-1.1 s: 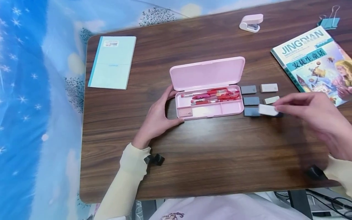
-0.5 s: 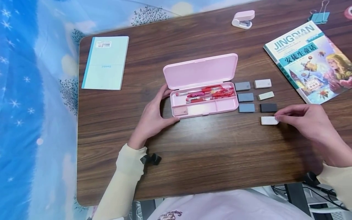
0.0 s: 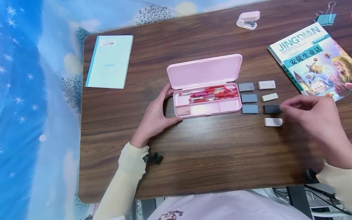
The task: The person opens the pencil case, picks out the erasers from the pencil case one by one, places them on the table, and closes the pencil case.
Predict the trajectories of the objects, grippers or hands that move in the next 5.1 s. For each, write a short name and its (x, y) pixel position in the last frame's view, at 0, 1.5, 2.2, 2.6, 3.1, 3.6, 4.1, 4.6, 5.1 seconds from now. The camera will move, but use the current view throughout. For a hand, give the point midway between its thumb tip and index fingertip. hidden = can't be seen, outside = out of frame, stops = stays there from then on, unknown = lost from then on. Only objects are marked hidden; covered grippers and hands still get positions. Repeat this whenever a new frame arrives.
pink eraser: (183, 111) (182, 110) (213, 100) (245, 112) (250, 121) (251, 122) (251, 122) (251, 122) hidden
left hand: (176, 100) (172, 101) (172, 101) (173, 101) (174, 101) (174, 101) (168, 91) (176, 99) (180, 114)
right hand: (270, 105) (181, 110) (213, 101) (243, 112) (248, 121) (253, 101) (236, 57) (227, 89) (222, 108)

